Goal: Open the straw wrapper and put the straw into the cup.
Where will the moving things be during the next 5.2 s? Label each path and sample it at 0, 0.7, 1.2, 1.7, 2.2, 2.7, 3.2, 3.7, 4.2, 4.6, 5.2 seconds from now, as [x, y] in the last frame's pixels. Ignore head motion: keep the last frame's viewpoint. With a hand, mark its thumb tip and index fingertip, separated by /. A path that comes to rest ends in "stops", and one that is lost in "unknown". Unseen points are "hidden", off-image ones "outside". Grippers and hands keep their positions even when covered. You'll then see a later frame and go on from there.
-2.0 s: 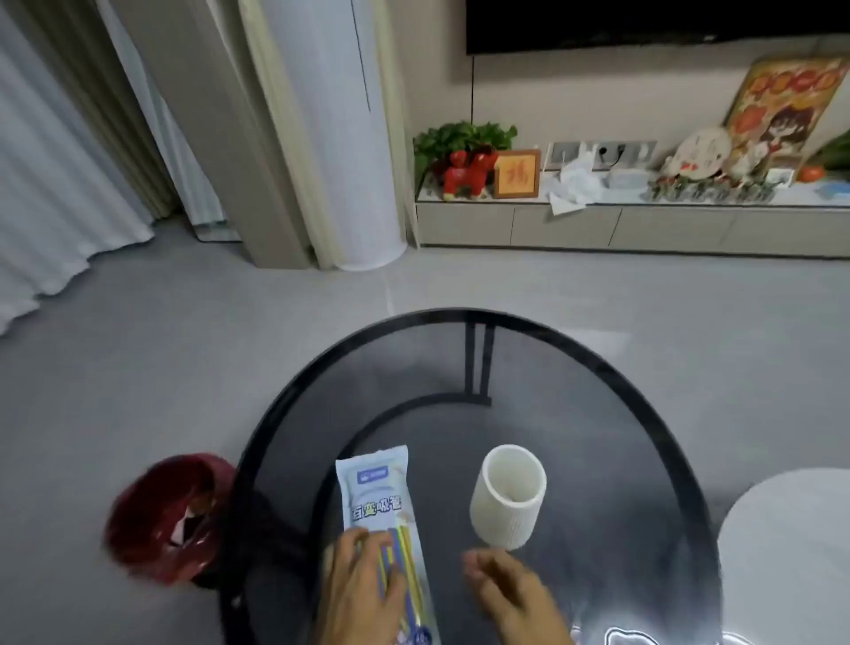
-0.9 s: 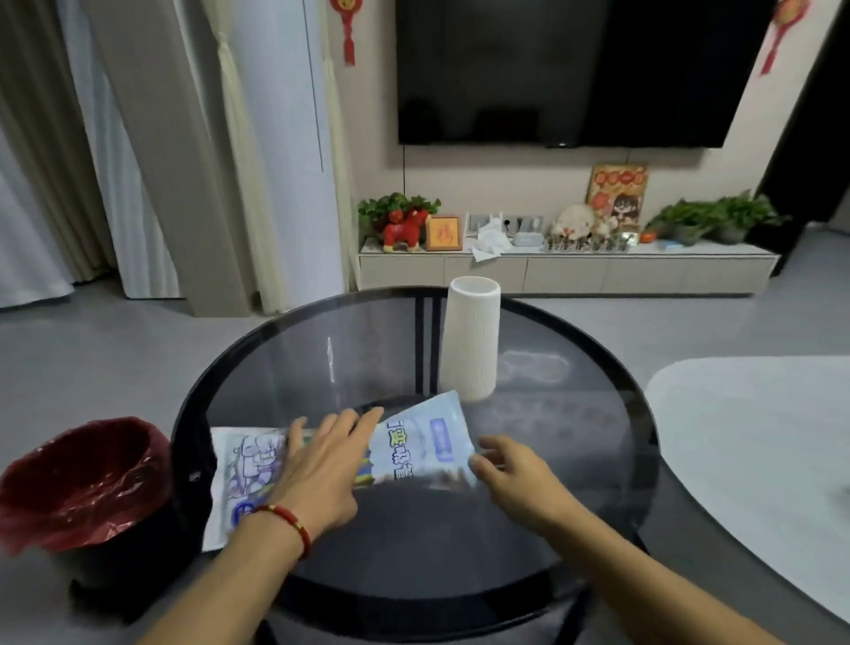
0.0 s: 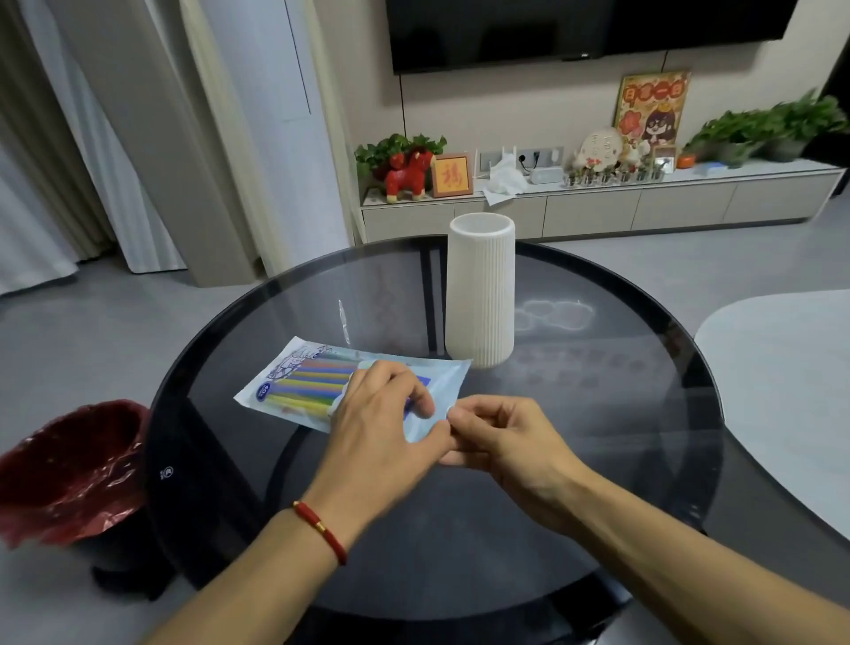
light blue plastic straw packet: [352, 391] [358, 405] [350, 437] [334, 437] [322, 450] [308, 459] [278, 465] [284, 469] [266, 472] stops
bunch of yellow, pink, green and purple straws: hidden hidden hidden hidden [455, 411] [468, 417] [485, 398] [552, 389] [591, 270] [553, 328] [642, 223]
left hand: [447, 426]/[426, 418] [413, 401]/[406, 408] [463, 492]/[469, 360] [458, 464]/[451, 366] [446, 476]/[450, 371] [456, 490]/[450, 385] [442, 428]/[425, 423] [462, 441]/[438, 439] [448, 454]/[437, 448] [444, 452]/[433, 444] [446, 452]/[438, 440]
right hand: [449, 415]/[435, 433] [448, 438]/[468, 459] [478, 446]/[496, 460] [446, 418]/[441, 413] [475, 407]/[474, 412] [496, 400]/[497, 404] [546, 353]/[538, 365] [497, 375]/[484, 402] [537, 284]/[546, 311] [510, 340]/[527, 365] [554, 227]/[540, 258]

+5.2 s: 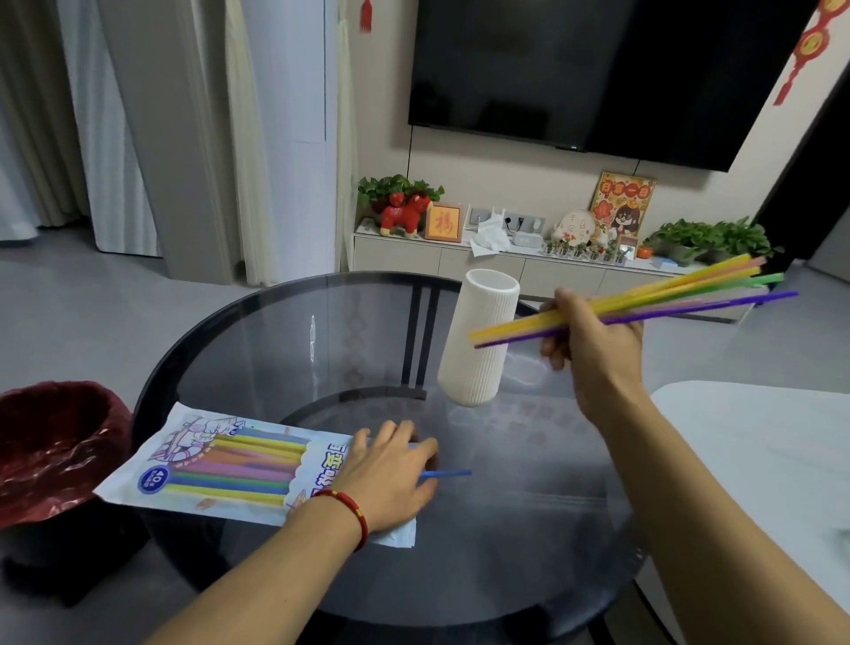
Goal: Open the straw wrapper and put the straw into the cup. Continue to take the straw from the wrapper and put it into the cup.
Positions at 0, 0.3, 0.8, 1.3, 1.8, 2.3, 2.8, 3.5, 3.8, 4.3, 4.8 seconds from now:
light blue plastic straw packet: [259, 472] [261, 471] [259, 471] [273, 465] [292, 468] [288, 473] [258, 485] [251, 494] [235, 496] stops
bunch of yellow, pink, green and purple straws: [624, 306] [618, 213] [498, 268] stops
bunch of green, yellow and blue straws: hidden hidden hidden hidden hidden [456, 454] [482, 438] [525, 424] [594, 404] [521, 365] [551, 370]
left hand: [433, 474]/[425, 462] [434, 472]/[427, 462] [445, 498]/[434, 413] [399, 515]/[414, 389] [424, 504]/[432, 387] [421, 514]/[430, 402] [427, 466]/[422, 432] [437, 476]/[423, 464] [430, 482]/[417, 477] [431, 490]/[417, 481] [434, 491]/[419, 481]
right hand: [559, 296]/[545, 318] [553, 222]/[544, 239] [494, 238]/[526, 238] [453, 454]/[443, 442] [412, 468]/[406, 456] [457, 454]/[456, 446] [534, 426]/[527, 426] [492, 421]/[482, 437] [554, 394]/[544, 413] [497, 380]/[507, 385] [502, 397]/[510, 412]

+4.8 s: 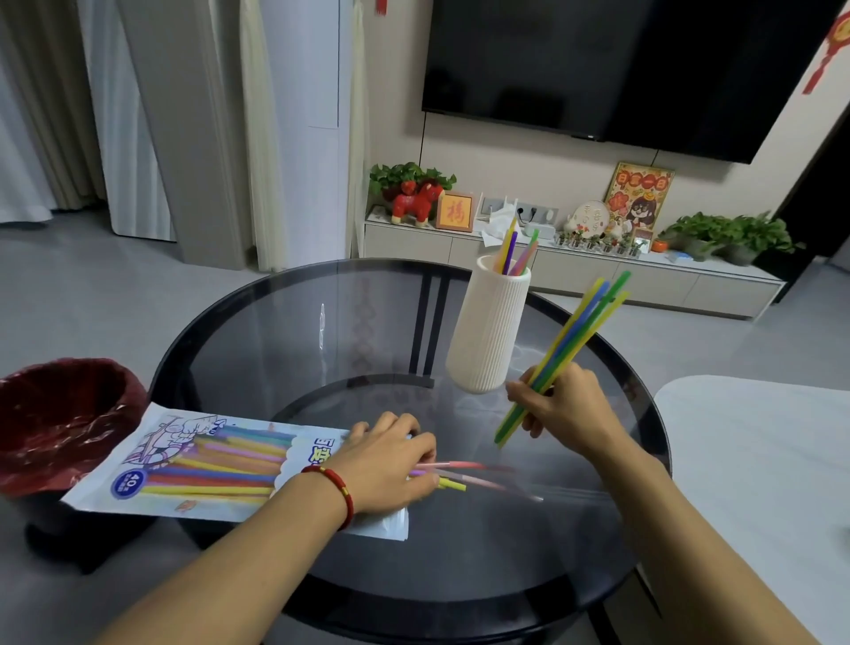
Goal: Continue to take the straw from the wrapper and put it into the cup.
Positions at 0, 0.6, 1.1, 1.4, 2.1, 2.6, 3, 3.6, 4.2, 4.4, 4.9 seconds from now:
light blue plastic straw packet: [243, 469] [252, 469] [251, 465] [252, 467] [283, 454] [280, 455] [249, 464] [272, 476] [247, 489] stops
bunch of green, yellow and blue straws: [560, 359] [645, 201] [511, 250] [514, 250] hidden hidden hidden hidden hidden hidden hidden
bunch of purple, yellow and pink straws: hidden hidden hidden [461, 470] [445, 459] [452, 461] [472, 447] [530, 439] [636, 339] [566, 352] [529, 345]
left hand: [440, 474]/[426, 465] [451, 452]/[433, 455] [449, 453]/[434, 456] [434, 521]/[428, 415] [432, 502]/[436, 396] [427, 500]/[435, 404] [443, 475]/[429, 433] [468, 450]/[459, 442] [445, 485]/[435, 453] [442, 486]/[434, 455] [494, 467]/[488, 447]
right hand: [511, 384]/[517, 400] [556, 221]/[548, 235] [505, 206]/[525, 211] [549, 206]/[538, 205] [439, 463]/[461, 465] [450, 465]/[473, 465] [502, 447]/[523, 447] [473, 412]/[469, 449] [591, 338]/[580, 371] [539, 346]/[544, 379] [495, 340]/[506, 382]

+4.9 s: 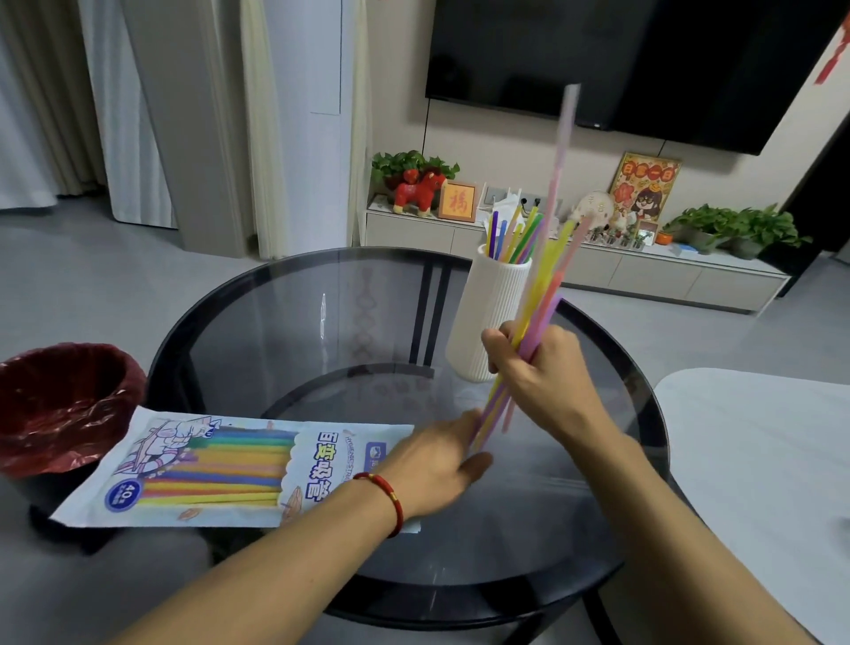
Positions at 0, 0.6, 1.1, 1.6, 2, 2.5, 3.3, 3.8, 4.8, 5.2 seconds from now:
light blue plastic straw packet: [243, 472] [243, 472] [243, 472] [243, 472] [243, 472] [243, 472] [243, 472] [246, 470] [287, 380] [297, 375]
bunch of purple, yellow and pink straws: [529, 332] [521, 355] [474, 370] [500, 369] [524, 370] [662, 239] [529, 219] [515, 241] [515, 241] hidden
bunch of yellow, orange and blue straws: hidden hidden hidden hidden hidden hidden hidden hidden [441, 416] [456, 432]
left hand: [491, 454]/[486, 435] [446, 420]/[455, 385] [492, 386]/[481, 386] [501, 401]/[511, 396] [510, 456]/[500, 450] [442, 422]/[435, 408] [446, 421]/[437, 403] [421, 523]/[422, 405] [395, 454]/[439, 376] [388, 461]/[446, 376]
right hand: [495, 327]/[505, 369] [472, 381]/[472, 407] [450, 431]/[447, 429] [480, 367]/[479, 363] [502, 384]/[506, 403] [636, 221]/[615, 236] [504, 206]/[520, 228] [516, 203]/[555, 148] [459, 409]/[442, 408] [442, 430]/[440, 429]

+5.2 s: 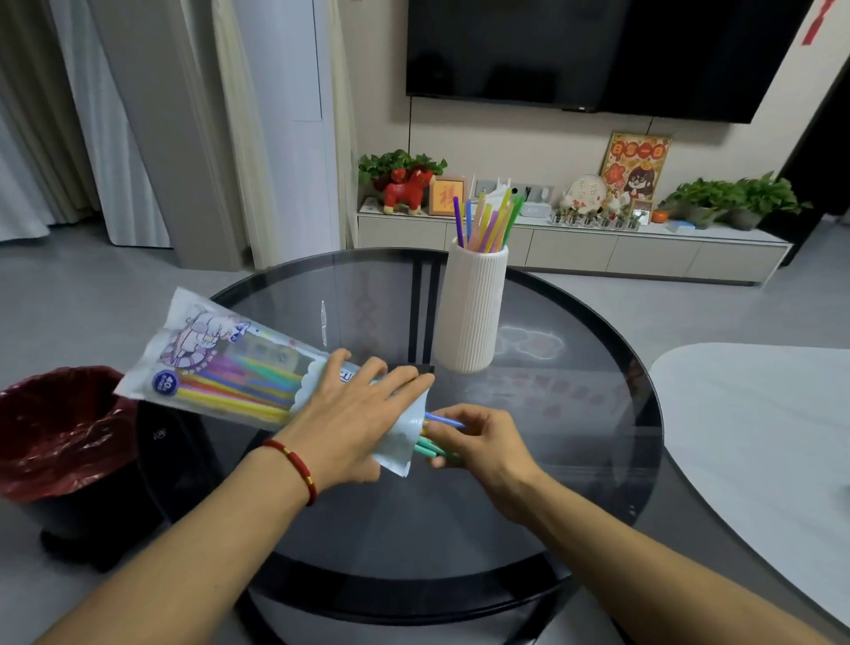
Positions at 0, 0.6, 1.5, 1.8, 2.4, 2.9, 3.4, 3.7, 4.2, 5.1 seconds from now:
light blue plastic straw packet: [279, 380] [256, 433] [249, 441] [249, 440] [245, 442] [241, 436] [239, 436] [237, 436] [251, 439] [224, 434]
bunch of yellow, orange and blue straws: [442, 426] [451, 404] [581, 328] [521, 345] [585, 305] [549, 165] [489, 229] [489, 229] [489, 229] hidden
bunch of teal, pink and purple straws: hidden [451, 478] [451, 478] [451, 478] [451, 478] [451, 478] [451, 478] [451, 478] [440, 477] [501, 452]
left hand: [374, 460]/[426, 371] [428, 443]/[417, 388] [423, 445]/[414, 437] [420, 447]/[416, 438] [421, 448]/[420, 437] [413, 442]/[417, 431] [416, 443]/[420, 431] [427, 454]/[420, 402] [404, 515]/[414, 388] [390, 486]/[406, 392]
right hand: [427, 424]/[426, 424] [490, 399]/[482, 395] [543, 313]/[534, 349] [496, 344]/[509, 375] [542, 299]/[521, 323] [515, 178]/[505, 213] [469, 180]/[491, 142] [501, 182]/[499, 162] [410, 503]/[431, 415] [483, 453]/[508, 447]

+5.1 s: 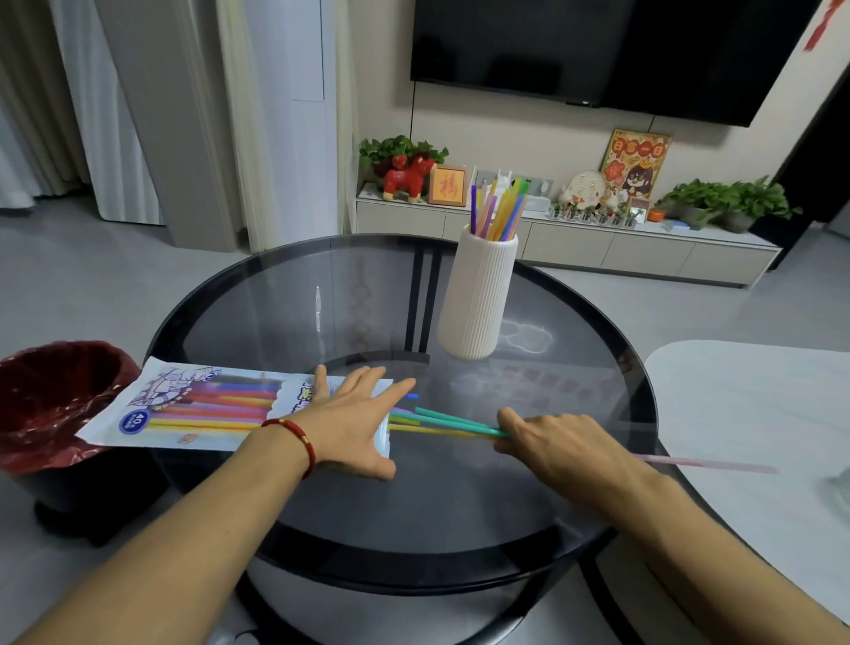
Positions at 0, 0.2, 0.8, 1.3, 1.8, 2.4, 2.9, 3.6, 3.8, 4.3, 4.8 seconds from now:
light blue plastic straw packet: [242, 408] [246, 407] [246, 407] [246, 407] [246, 407] [246, 407] [246, 407] [246, 407] [242, 402] [252, 413] [311, 352]
bunch of teal, pink and purple straws: [511, 434] [542, 432] [544, 321] [547, 269] [504, 336] [591, 331] [608, 196] [511, 208] [502, 218] stops
left hand: [398, 465]/[414, 375] [481, 454]/[486, 399] [515, 345]/[511, 350] [517, 359]/[520, 369] [505, 406]/[494, 372] [422, 388]/[419, 376] [439, 406]/[443, 386] [439, 426]/[440, 388] [445, 442]/[431, 387] [409, 469]/[403, 381] [410, 432]/[446, 354]
right hand: [490, 435]/[513, 431] [498, 430]/[525, 423] [529, 370]/[542, 391] [522, 226]/[502, 262] [468, 293]/[472, 326] [602, 287]/[571, 323] [622, 159]/[576, 193] [509, 164]/[530, 117] [498, 176]/[503, 169] [518, 191]/[505, 182] [457, 393]/[443, 415]

